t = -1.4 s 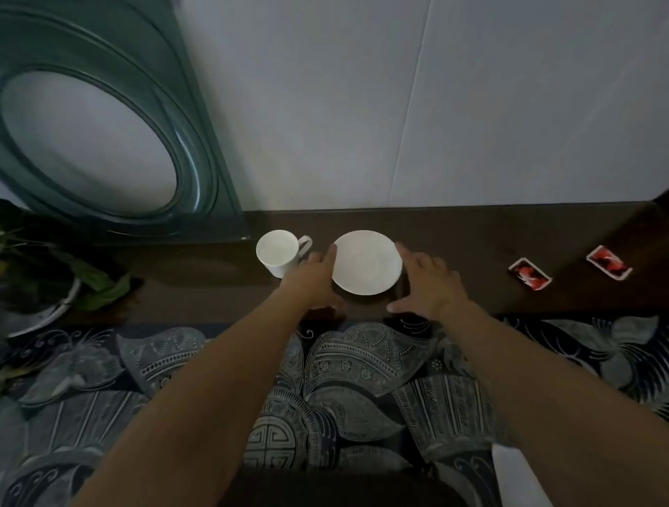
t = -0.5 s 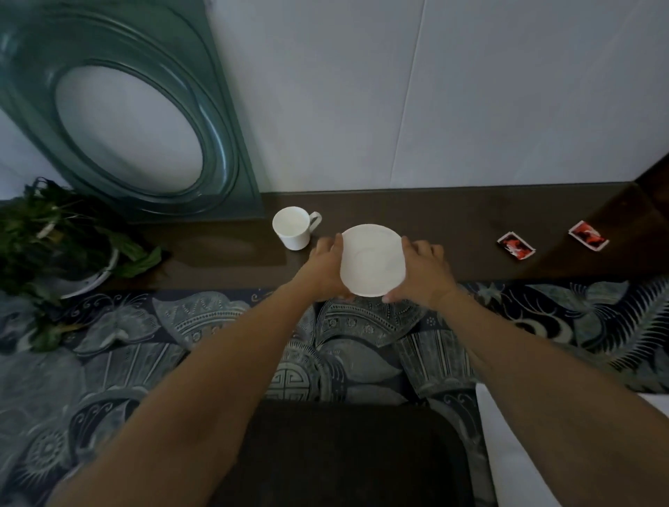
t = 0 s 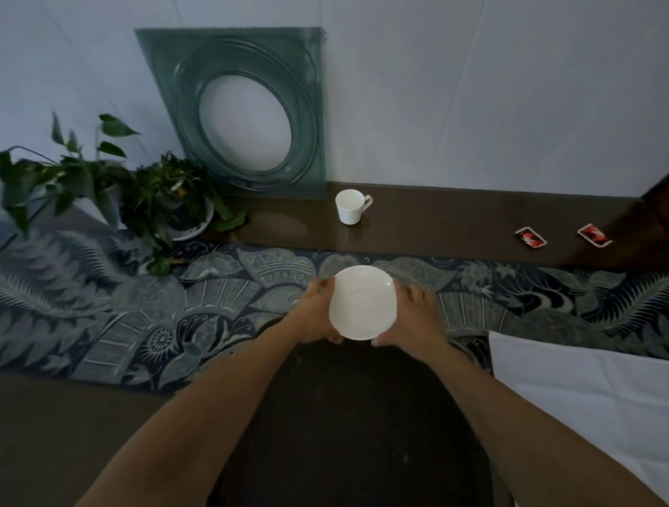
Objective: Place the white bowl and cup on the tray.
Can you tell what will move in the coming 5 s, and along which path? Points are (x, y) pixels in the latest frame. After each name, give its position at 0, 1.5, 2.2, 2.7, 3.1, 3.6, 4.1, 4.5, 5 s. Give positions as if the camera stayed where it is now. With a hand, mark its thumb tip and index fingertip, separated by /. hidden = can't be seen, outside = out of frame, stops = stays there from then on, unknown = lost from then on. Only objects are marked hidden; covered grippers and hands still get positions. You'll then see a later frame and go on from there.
shallow white saucer: (363, 302) (317, 380) stops
white cup with handle: (350, 206) (350, 206) (350, 206) (350, 206) (353, 205) (354, 207) (335, 250) (312, 330) (308, 376)
left hand: (342, 343)/(338, 276) (290, 419)/(291, 347) (298, 322)/(299, 313) (336, 228)/(328, 217) (350, 220)/(345, 184) (344, 222)/(351, 190) (319, 270)/(338, 227) (296, 350)/(319, 302) (283, 374)/(323, 348)
right hand: (372, 344)/(394, 279) (322, 426)/(349, 358) (364, 323)/(366, 323) (385, 220)/(388, 217) (371, 202)/(370, 192) (377, 200)/(373, 202) (357, 259)/(359, 255) (330, 356)/(336, 351) (309, 405)/(321, 404)

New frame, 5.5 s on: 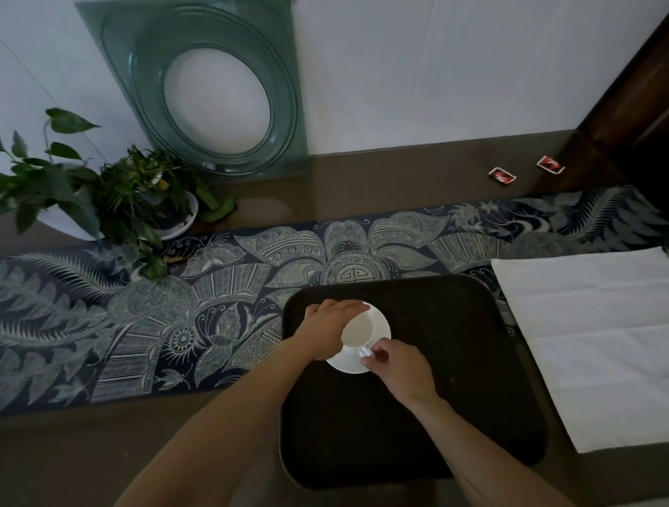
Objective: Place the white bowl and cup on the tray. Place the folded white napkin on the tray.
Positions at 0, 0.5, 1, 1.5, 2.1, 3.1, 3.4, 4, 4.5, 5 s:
white cloth napkin: (600, 343) (600, 343) (600, 343) (600, 343) outside outside (653, 284) (629, 276) (631, 275) (653, 266)
left hand: (332, 335)/(367, 303) (361, 324)/(378, 293) (585, 431)/(544, 393) (646, 466)/(608, 419) (614, 451)/(600, 422) (557, 340)/(555, 335) (526, 283)/(526, 280) (499, 262)/(496, 268) (506, 264)/(492, 260) (605, 313)/(583, 290)
right hand: (361, 356)/(369, 355) (400, 356)/(402, 350) outside/(663, 438) outside outside outside outside (648, 251)/(649, 251) (653, 250)/(658, 234) (617, 311)/(610, 286)

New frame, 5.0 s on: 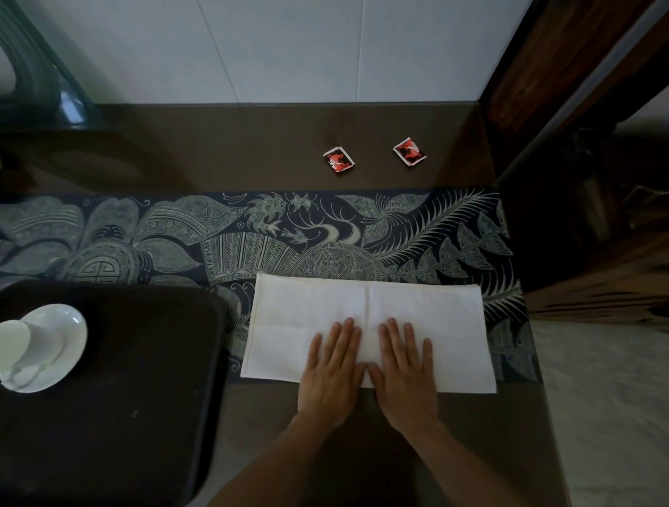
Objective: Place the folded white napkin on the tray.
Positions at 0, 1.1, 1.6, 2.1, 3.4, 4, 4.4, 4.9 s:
white cloth napkin: (368, 332) (368, 338) (388, 346) (449, 347) (431, 337) (433, 337) (429, 337) (436, 340)
left hand: (357, 363)/(350, 329) (270, 330)/(249, 320) (314, 311)/(315, 305) (472, 324)/(462, 317) (408, 334)/(394, 301) (426, 314)/(416, 280) (397, 304)/(385, 273) (423, 367)/(414, 331)
right hand: (373, 363)/(389, 328) (450, 362)/(469, 326) (469, 362)/(490, 328) (495, 370)/(506, 339) (421, 334)/(432, 301) (432, 319)/(442, 285) (445, 306)/(459, 277) (428, 370)/(439, 337)

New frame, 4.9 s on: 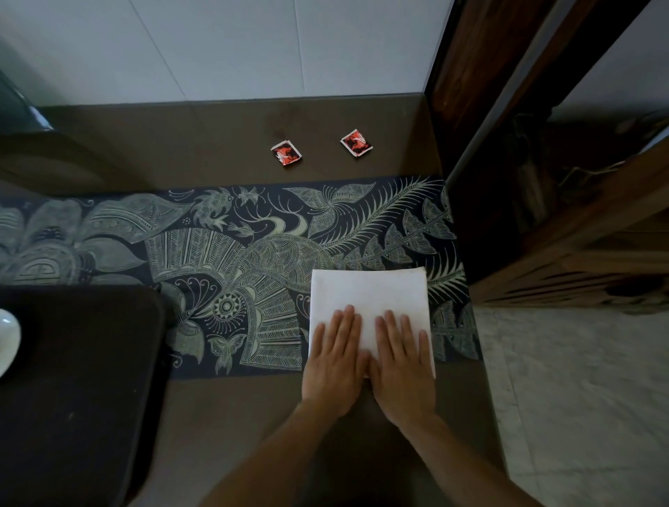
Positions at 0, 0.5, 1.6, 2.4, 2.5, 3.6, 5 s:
white cloth napkin: (370, 322) (369, 324) (371, 330) (367, 357) (369, 356) (365, 354) (372, 355)
left hand: (364, 351)/(356, 317) (322, 352)/(313, 320) (322, 288)/(324, 279) (315, 376)/(319, 366) (314, 375)/(318, 366) (334, 347)/(327, 312) (326, 350)/(319, 310)
right hand: (369, 354)/(382, 321) (399, 348)/(413, 315) (403, 287)/(396, 277) (406, 381)/(404, 370) (407, 382)/(406, 371) (388, 345)/(403, 310) (422, 343)/(421, 316)

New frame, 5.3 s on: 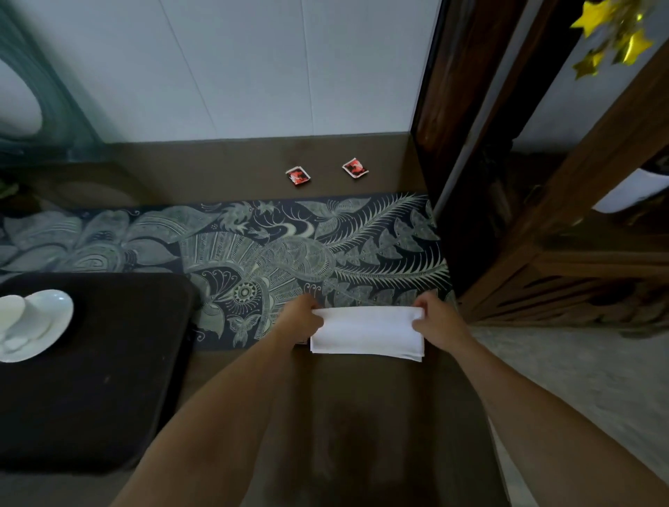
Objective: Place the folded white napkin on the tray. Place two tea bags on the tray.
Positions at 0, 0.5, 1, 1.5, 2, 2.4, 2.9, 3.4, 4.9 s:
white cloth napkin: (368, 331) (307, 344) (117, 372) (32, 399) (57, 409) (53, 409) (54, 410) (44, 404) (44, 404)
left hand: (315, 321)/(316, 313) (249, 323)/(248, 319) (77, 346)/(75, 337) (30, 380)/(33, 364) (43, 406)/(53, 374) (49, 416)/(50, 369) (51, 418)/(53, 368) (106, 360)/(119, 325) (297, 179)/(289, 171)
right hand: (415, 321)/(415, 307) (367, 314)/(374, 298) (201, 332)/(206, 317) (122, 404)/(128, 354) (139, 414)/(156, 365) (137, 414)/(153, 370) (140, 416)/(156, 373) (183, 359)/(202, 339) (355, 171)/(353, 163)

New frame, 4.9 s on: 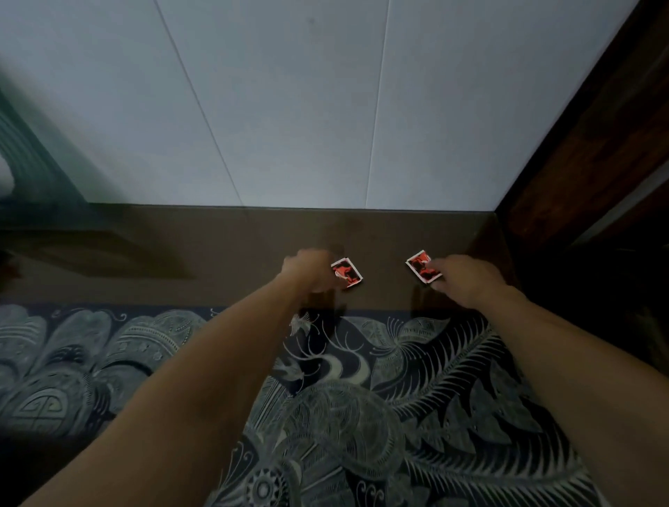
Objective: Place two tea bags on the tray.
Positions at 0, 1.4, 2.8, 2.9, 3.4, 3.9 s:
red tea bag packet: (346, 273) (281, 460) outside outside outside outside
red tea bag packet: (423, 267) (390, 481) outside outside outside outside
left hand: (345, 284)/(332, 266) (280, 452)/(289, 442) outside outside outside outside/(93, 491)
right hand: (432, 281)/(426, 264) (391, 472)/(386, 461) outside outside outside outside/(128, 481)

